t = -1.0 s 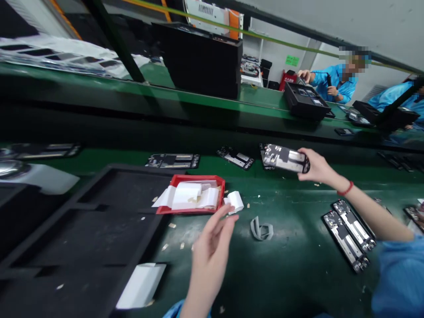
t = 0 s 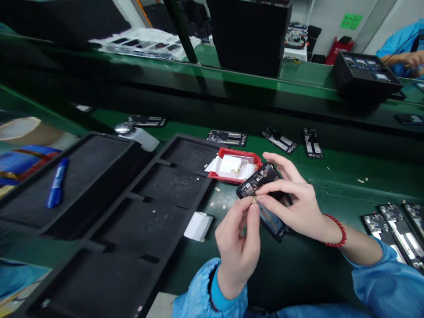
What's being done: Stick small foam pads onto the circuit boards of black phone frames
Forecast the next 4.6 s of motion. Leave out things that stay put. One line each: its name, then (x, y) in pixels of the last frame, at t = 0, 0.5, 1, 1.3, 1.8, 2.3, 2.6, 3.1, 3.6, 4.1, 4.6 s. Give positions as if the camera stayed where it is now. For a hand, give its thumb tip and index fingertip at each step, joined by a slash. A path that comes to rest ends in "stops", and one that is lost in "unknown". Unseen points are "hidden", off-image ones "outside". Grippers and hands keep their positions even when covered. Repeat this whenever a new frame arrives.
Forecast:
black phone frame: (266, 201) (264, 207) (246, 227) (244, 218) (243, 220) (246, 220) (247, 220) (246, 219) (244, 219) (242, 218) (248, 219)
left hand: (254, 207)/(260, 202) (251, 205)/(257, 202) (229, 208)/(220, 193) (233, 205)/(220, 192) (235, 207)/(221, 193) (240, 212)/(217, 194) (242, 211)/(222, 193) (244, 210)/(221, 192) (242, 206)/(222, 191) (241, 205)/(218, 188) (239, 206)/(222, 189)
right hand: (258, 199)/(257, 200) (263, 197)/(267, 202) (244, 157)/(240, 161) (256, 194)/(256, 197) (246, 215)/(250, 219) (253, 204)/(254, 213) (256, 204)/(256, 213) (255, 208)/(254, 214) (259, 210)/(251, 212) (259, 212)/(247, 211) (254, 204)/(254, 212)

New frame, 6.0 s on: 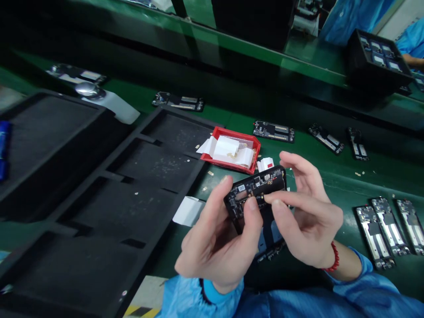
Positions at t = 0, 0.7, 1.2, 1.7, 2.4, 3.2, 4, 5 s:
black phone frame: (260, 215) (260, 220) (255, 207) (286, 173) (335, 119) stops
black phone frame: (326, 139) (326, 139) (326, 139) (342, 138) (350, 138) (153, 148) (165, 147) (165, 147)
black phone frame: (274, 132) (274, 132) (274, 132) (274, 132) (274, 132) (274, 132) (279, 161) hidden
left hand: (248, 193)/(231, 171) (240, 188)/(230, 165) (249, 180)/(227, 158) (244, 174)/(229, 156) (252, 176)/(248, 165) (253, 169)/(250, 164) (260, 175)/(254, 161) (250, 197)/(257, 192)
right hand: (270, 202)/(262, 206) (269, 197)/(255, 193) (269, 210)/(262, 196) unknown

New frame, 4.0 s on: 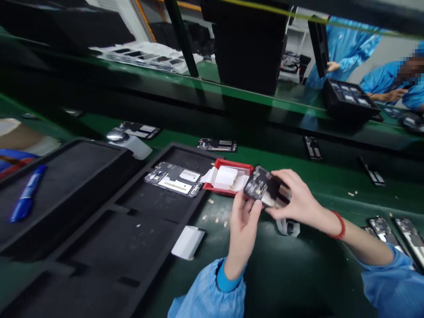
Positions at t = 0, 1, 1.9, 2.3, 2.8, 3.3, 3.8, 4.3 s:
black phone frame: (267, 188) (259, 220) (242, 238) (245, 240) (245, 238) (244, 235) (243, 235) (253, 234)
left hand: (255, 200)/(251, 188) (246, 221)/(252, 216) (230, 227)/(218, 208) (237, 228)/(218, 208) (233, 230)/(212, 214) (242, 224)/(218, 206) (243, 221)/(222, 204) (246, 211)/(230, 191)
right hand: (269, 206)/(271, 173) (249, 212)/(249, 216) (258, 196)/(255, 195) (247, 228)/(249, 235) (248, 222)/(248, 232) (256, 225)/(244, 229) (255, 224)/(249, 220) (255, 208)/(254, 201)

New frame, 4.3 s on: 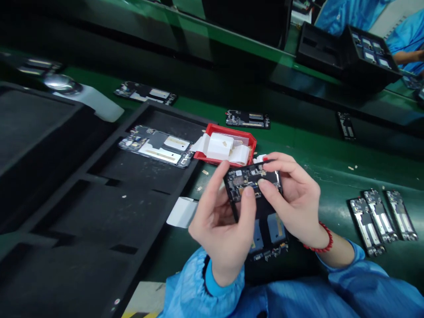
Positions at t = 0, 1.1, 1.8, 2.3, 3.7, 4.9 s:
black phone frame: (258, 210) (263, 221) (263, 221) (263, 221) (263, 239) (278, 225)
left hand: (247, 183)/(227, 159) (270, 198)/(266, 192) (265, 196)/(266, 197) (267, 196)/(268, 197) (261, 220)/(261, 183) (262, 219)/(279, 207)
right hand: (258, 180)/(258, 172) (276, 198)/(272, 192) (287, 193)/(285, 196) (289, 199)/(284, 199) (265, 188)/(260, 189) (275, 206)/(286, 220)

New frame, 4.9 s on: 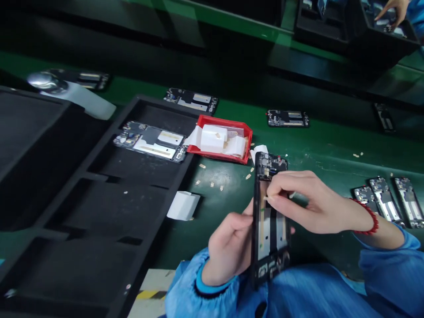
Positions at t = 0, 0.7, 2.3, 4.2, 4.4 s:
black phone frame: (272, 217) (273, 190) (245, 187) (249, 195) (256, 197)
left hand: (254, 213)/(274, 199) (275, 203)/(282, 166) (243, 200)/(259, 174) (221, 217)/(238, 178) (228, 214)/(247, 182)
right hand: (267, 199)/(279, 213) (275, 206)/(294, 225) (249, 214)/(254, 225) (269, 213)/(255, 221) (269, 211)/(246, 211)

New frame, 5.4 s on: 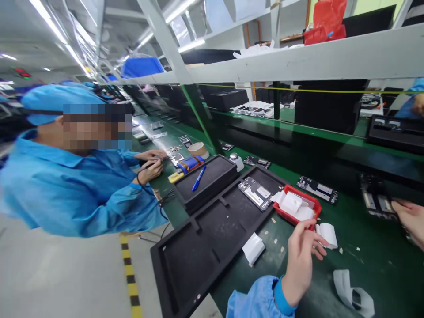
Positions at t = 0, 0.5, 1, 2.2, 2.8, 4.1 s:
black phone frame: (378, 196) (400, 212) stops
black phone frame: hidden hidden outside (346, 274) (320, 266) (330, 274)
left hand: (315, 227)/(317, 224) (318, 240)/(319, 234) (356, 268)/(349, 244) (325, 260)/(334, 260) (295, 238)/(294, 233) (317, 252)/(309, 230)
right hand: (382, 197)/(383, 207) (356, 166)/(357, 162) (418, 238)/(423, 225) (332, 256)/(332, 254) (329, 211)/(329, 218) (332, 258)/(332, 265)

